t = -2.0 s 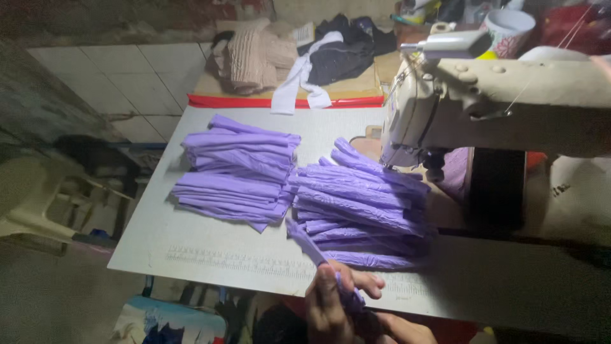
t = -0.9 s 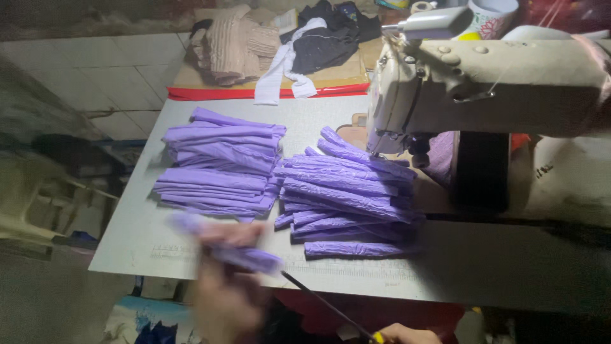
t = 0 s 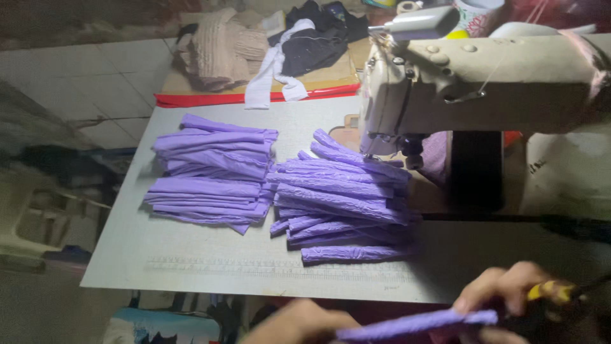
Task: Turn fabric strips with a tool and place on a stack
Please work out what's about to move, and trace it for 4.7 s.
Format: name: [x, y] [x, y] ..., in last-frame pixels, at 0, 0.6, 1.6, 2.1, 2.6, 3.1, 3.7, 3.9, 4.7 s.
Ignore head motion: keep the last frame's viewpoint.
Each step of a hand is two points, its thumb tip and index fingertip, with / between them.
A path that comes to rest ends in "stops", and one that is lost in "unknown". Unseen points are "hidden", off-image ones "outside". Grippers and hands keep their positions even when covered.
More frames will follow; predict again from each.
screwdriver with yellow and dark handle: [563, 291] [510, 241] [416, 239] [398, 284] [426, 297] [423, 295] [426, 297] [430, 300] [437, 308]
purple fabric strip: hidden [185, 185] [365, 319] [322, 300] [319, 296] [317, 294] [320, 292] [319, 291] [325, 294]
left hand: [350, 339]/[354, 341] [244, 198]/[245, 192] outside/[357, 321] [319, 285]/[324, 282] [314, 273]/[319, 278] [312, 271]/[317, 277] [315, 271]/[320, 278] [315, 272]/[319, 278] [322, 277]/[329, 284]
right hand: [486, 316]/[501, 307] [422, 275]/[449, 282] [371, 331]/[396, 318] [438, 318]/[428, 288] [489, 328]/[485, 276] [500, 328]/[484, 277] [488, 332]/[491, 273] [487, 328]/[492, 275] outside/[507, 281]

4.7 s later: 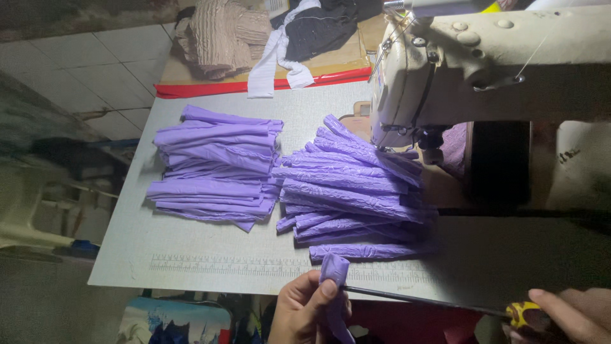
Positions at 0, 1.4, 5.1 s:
screwdriver with yellow and dark handle: [453, 307] [415, 275] [583, 322]
purple fabric strip: [336, 299] [311, 261] [468, 310]
left hand: [332, 282]/[340, 287] [317, 322]/[337, 306] [358, 335]/[364, 314]
right hand: outside/[533, 281] [454, 306]/[456, 279] outside/[472, 329]

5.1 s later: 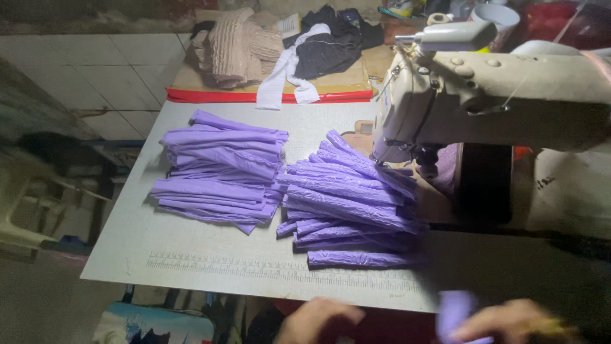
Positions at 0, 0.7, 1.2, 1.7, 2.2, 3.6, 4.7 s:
screwdriver with yellow and dark handle: [559, 328] [518, 260] [463, 229] [437, 285] [441, 330] [519, 258] [391, 296]
purple fabric strip: [456, 317] [328, 302] [380, 317] [328, 312] [317, 308] [374, 327] hidden
purple fabric strip: hidden hidden hidden hidden hidden [215, 192] [196, 189]
left hand: [353, 338]/[359, 318] [335, 293]/[342, 295] [363, 315]/[361, 316] [335, 282]/[341, 290] [316, 279]/[320, 294] [344, 339]/[352, 326] [248, 198]/[248, 193]
right hand: outside/[459, 337] [410, 303]/[447, 321] [394, 309]/[433, 309] [468, 325]/[448, 291] outside/[518, 315] [410, 317]/[450, 324] [384, 327]/[405, 337]

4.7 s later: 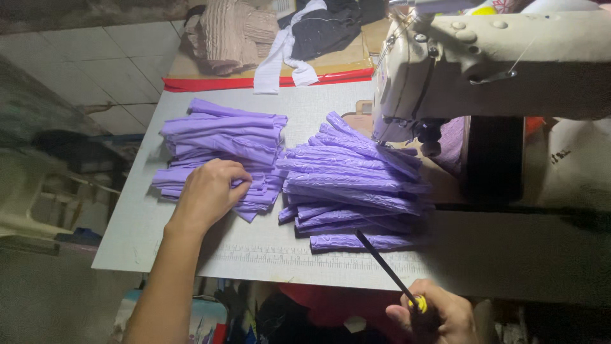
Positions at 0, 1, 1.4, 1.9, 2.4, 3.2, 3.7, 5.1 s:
screwdriver with yellow and dark handle: [396, 279] [411, 244] [417, 230] [417, 230] [417, 230] [380, 228] [417, 238] [446, 256]
purple fabric strip: [196, 178] [328, 275] [413, 290] [406, 288] [404, 285] [375, 279] [339, 268] [333, 275]
left hand: [248, 185]/[248, 180] [326, 271]/[333, 269] [412, 290]/[419, 281] [404, 288]/[412, 280] [406, 286]/[412, 272] [381, 280]/[384, 272] [339, 270]/[341, 261] [335, 257]/[337, 263]
right hand: [388, 310]/[410, 319] [399, 249]/[409, 223] [487, 135]/[522, 147] [500, 124]/[511, 105] [501, 115]/[501, 118] [420, 245]/[412, 215] [473, 261]/[474, 244] [515, 277]/[525, 224]

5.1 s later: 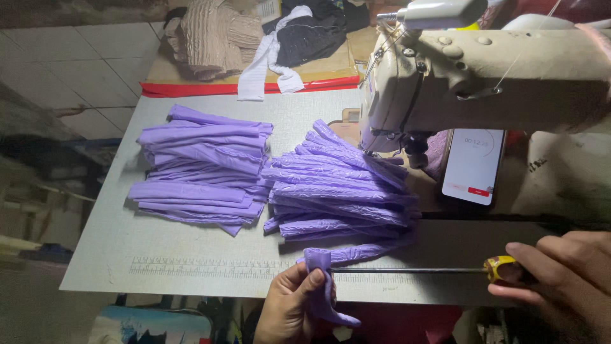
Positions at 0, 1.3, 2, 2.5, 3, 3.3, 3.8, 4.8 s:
screwdriver with yellow and dark handle: [434, 270] [422, 251] [373, 275] [335, 303] [341, 304] [339, 302] [344, 305] [400, 343]
purple fabric strip: [322, 291] [319, 282] [273, 264] [252, 255] [266, 254] [266, 254] [296, 269] [163, 266]
left hand: [323, 272]/[325, 278] [332, 271]/[337, 240] [237, 245]/[274, 257] [259, 252]/[297, 264] [260, 262]/[297, 270] [295, 274]/[315, 259] [266, 252]/[305, 254] [169, 265]/[177, 248]
right hand: [502, 291]/[510, 240] [457, 257]/[478, 223] [429, 311]/[418, 276] [369, 332]/[358, 319] [371, 331]/[360, 317] [366, 326]/[352, 318] [368, 327]/[350, 317] [428, 333]/[446, 337]

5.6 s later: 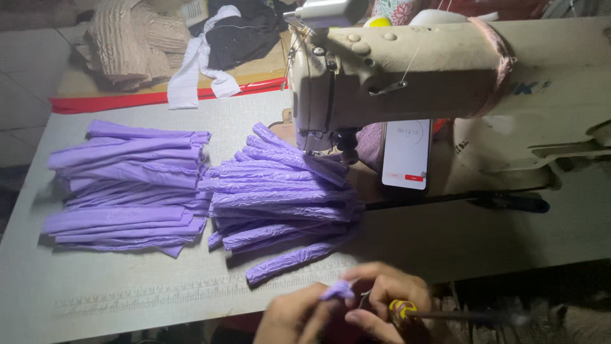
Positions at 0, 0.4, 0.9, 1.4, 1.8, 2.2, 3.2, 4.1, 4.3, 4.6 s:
screwdriver with yellow and dark handle: [449, 315] [467, 301] [457, 295] [434, 204] [421, 262] [373, 227] [313, 257] [377, 265] stops
purple fabric strip: [338, 292] [341, 326] [331, 322] [274, 204] stops
purple fabric strip: hidden hidden [96, 228] [96, 228] [102, 224] [257, 310] [237, 329] [241, 314] stops
left hand: [332, 300]/[335, 306] [343, 332]/[333, 343] [331, 316]/[346, 316] [150, 212]/[151, 205] [129, 217]/[132, 216] [259, 312]/[257, 322] [260, 304]/[262, 291] [255, 284]/[268, 291] stops
right hand: [352, 304]/[387, 318] [344, 325]/[394, 332] [378, 316]/[408, 322] [400, 222]/[392, 228] [340, 283]/[374, 299] [289, 328]/[331, 311] [352, 304]/[349, 271] [419, 273]/[413, 234] [420, 273]/[413, 234] [423, 273]/[418, 233]

